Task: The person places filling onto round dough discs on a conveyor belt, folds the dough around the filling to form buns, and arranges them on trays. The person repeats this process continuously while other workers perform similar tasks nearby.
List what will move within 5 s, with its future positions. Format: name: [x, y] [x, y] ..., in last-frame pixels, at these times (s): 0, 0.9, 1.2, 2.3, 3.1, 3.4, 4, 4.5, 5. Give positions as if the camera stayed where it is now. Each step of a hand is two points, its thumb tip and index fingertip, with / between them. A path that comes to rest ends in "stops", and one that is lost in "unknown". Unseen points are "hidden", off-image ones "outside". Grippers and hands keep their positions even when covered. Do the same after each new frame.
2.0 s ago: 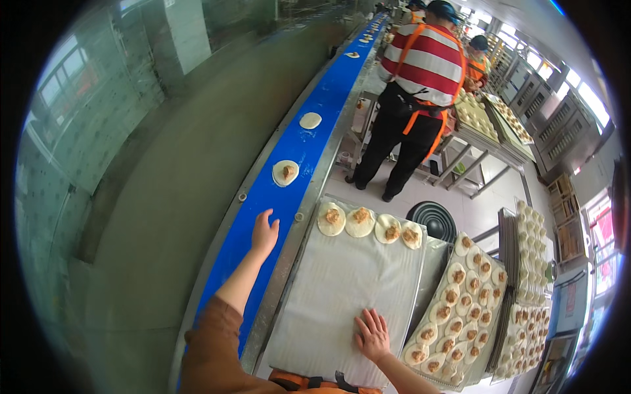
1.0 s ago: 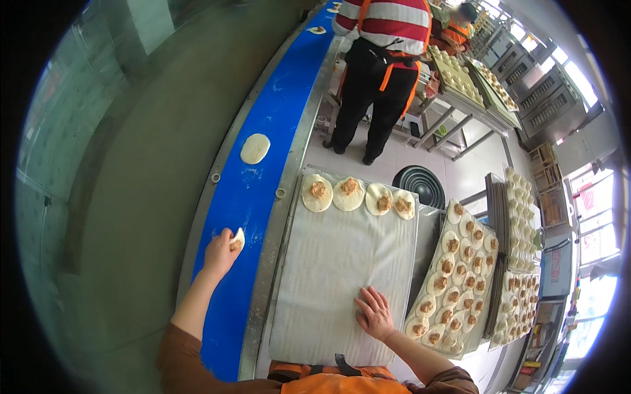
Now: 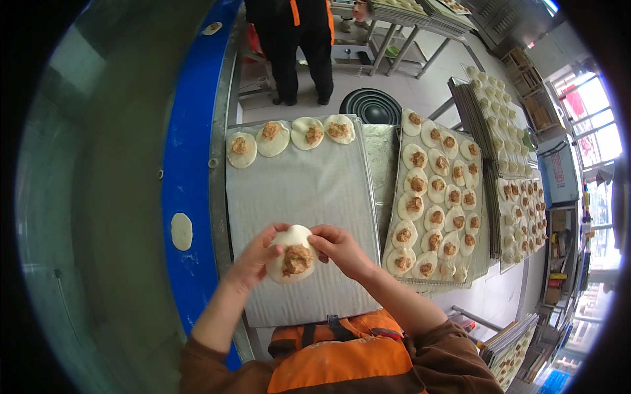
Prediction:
round dough wrapper with filling (bun): [293, 255] [309, 293] [311, 300] [318, 310] [315, 290] [314, 298] [315, 298] [318, 303] [317, 303]
left hand: [283, 246]/[295, 225] [314, 280]/[317, 274] [320, 289]/[323, 283] [324, 296]/[333, 287] [321, 284]/[326, 271] [319, 287]/[323, 274] [300, 274]/[320, 274] [305, 282]/[328, 277] [301, 286]/[324, 277]
right hand: [309, 237]/[303, 239] [324, 280]/[323, 276] [321, 287]/[318, 280] [328, 299]/[321, 293] [329, 286]/[325, 279] [329, 294]/[319, 289] [329, 290]/[320, 284] [331, 291]/[325, 285] [330, 293]/[329, 289]

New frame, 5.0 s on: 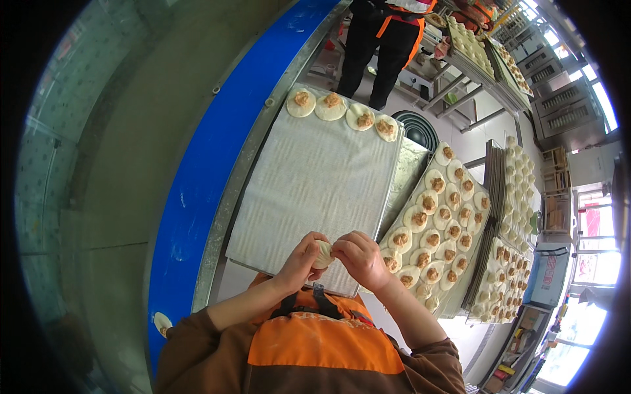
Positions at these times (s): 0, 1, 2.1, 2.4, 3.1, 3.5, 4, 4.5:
round dough wrapper with filling (bun): [321, 254] [319, 245] [322, 231] [338, 218] [381, 160] stops
round dough wrapper (bun): hidden hidden [311, 8] [311, 8] [311, 8] [256, 51] [219, 67] [188, 116]
lump of meat filling: hidden hidden [322, 3] [322, 3] [322, 3] [322, 3] [214, 62] [179, 104]
left hand: [311, 235]/[331, 241] [311, 229]/[321, 237] [324, 199]/[338, 234] [336, 190]/[353, 221] [290, 105]/[287, 100] [263, 72]/[257, 65] [238, 112]/[236, 106] [215, 163]/[204, 157]
right hand: [332, 254]/[334, 249] [326, 252]/[330, 242] [327, 241]/[323, 231] [335, 227]/[344, 199] [381, 167]/[390, 151] [370, 190]/[369, 176] [356, 187]/[353, 176] [331, 180]/[327, 169]

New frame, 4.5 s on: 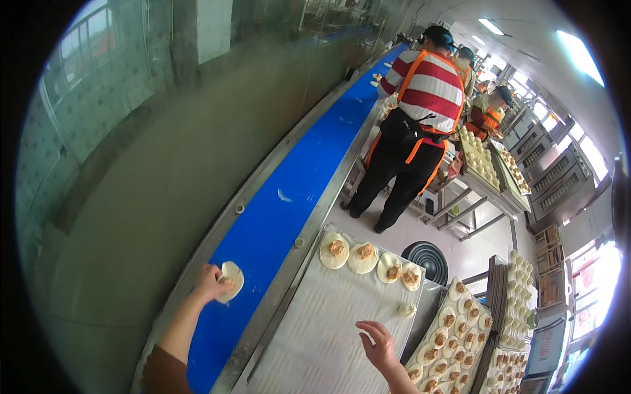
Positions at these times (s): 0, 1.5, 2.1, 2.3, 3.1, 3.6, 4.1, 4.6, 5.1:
round dough wrapper (bun): [230, 281] outside outside outside outside outside outside outside outside
lump of meat filling: [228, 283] outside outside outside hidden hidden hidden outside outside
left hand: [230, 287]/[217, 277] outside/[356, 392] outside outside outside outside outside [375, 387]/outside [375, 387]/outside
right hand: [360, 335]/[358, 326] outside outside outside outside outside outside stops

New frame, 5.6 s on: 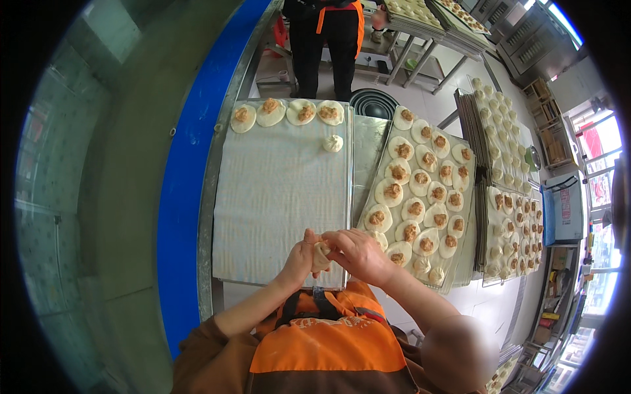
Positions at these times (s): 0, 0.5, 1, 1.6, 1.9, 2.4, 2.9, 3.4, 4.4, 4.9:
round dough wrapper (bun): [320, 256] [310, 254] [300, 247] [310, 264] [314, 251] [309, 255] [332, 184] [327, 174] stops
round dough wrapper with filling (bun): [378, 241] [378, 241] [378, 241] [378, 241] [378, 241] [378, 241] [378, 241] [378, 241] [371, 254] [351, 264]
left hand: [308, 232]/[331, 242] [296, 239]/[319, 244] [290, 234]/[308, 239] [303, 231]/[323, 263] [301, 235]/[319, 243] [301, 230]/[323, 253] [285, 194]/[302, 201] [356, 242]/[355, 228] [370, 252]/[370, 243] [355, 262]/[353, 255]
right hand: [333, 254]/[330, 245] [324, 249]/[327, 245] [319, 247]/[321, 245] [325, 268]/[320, 259] [327, 255]/[325, 245] [320, 262]/[317, 247] [326, 197]/[333, 172] [388, 230]/[393, 220] [382, 250]/[378, 245] [369, 266]/[371, 261]

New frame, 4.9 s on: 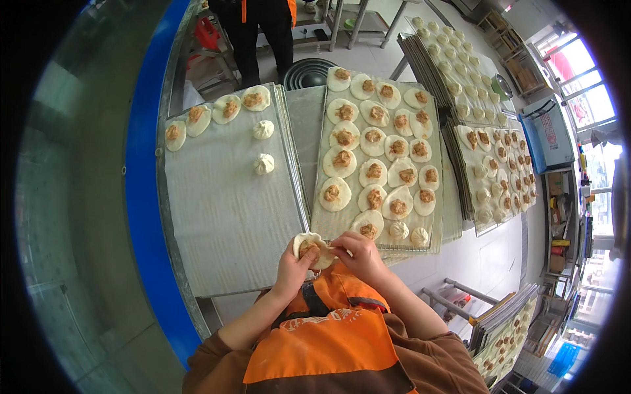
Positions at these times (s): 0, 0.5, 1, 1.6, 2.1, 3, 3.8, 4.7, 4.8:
round dough wrapper with filling (bun): [313, 251] [307, 255] [308, 259] [310, 269] [307, 265] [305, 259] [306, 262] [301, 263] [300, 264]
left hand: [317, 248]/[315, 240] [311, 252]/[307, 242] [311, 257]/[311, 247] [311, 266]/[316, 256] [301, 260]/[307, 250] [306, 262]/[311, 245] [297, 244]/[313, 248] [289, 245]/[311, 245] [286, 244]/[308, 246]
right hand: [332, 249]/[333, 243] [327, 254]/[328, 248] [328, 255]/[325, 246] [320, 265]/[314, 254] [316, 266]/[312, 256] [321, 264]/[318, 254] [318, 260]/[310, 252] stops

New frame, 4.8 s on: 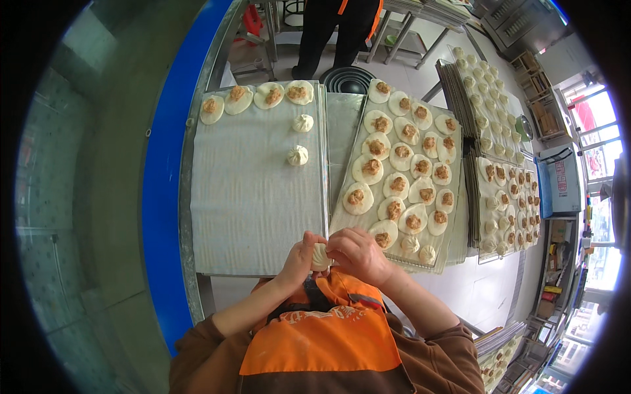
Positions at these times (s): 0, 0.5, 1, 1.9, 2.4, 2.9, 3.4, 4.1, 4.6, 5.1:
round dough wrapper with filling (bun): [320, 256] [313, 260] [312, 263] [344, 243] [354, 227] stops
round dough wrapper with filling (bun): [358, 198] [358, 198] [358, 198] [358, 198] [358, 198] [359, 203] [340, 249] [335, 259] stops
left hand: [310, 234]/[327, 242] [307, 249]/[318, 246] [305, 228]/[324, 262] [334, 224]/[335, 218] [355, 204]/[345, 189] [357, 212]/[355, 199] [344, 249]/[341, 238] [342, 259]/[340, 250] [332, 257]/[336, 247] [329, 252]/[336, 242]
right hand: [333, 255]/[331, 247] [326, 257]/[325, 253] [330, 268]/[322, 255] [337, 256]/[343, 230] [367, 205]/[371, 191] [369, 204]/[367, 197] [352, 243]/[352, 237] [345, 254]/[346, 247] stops

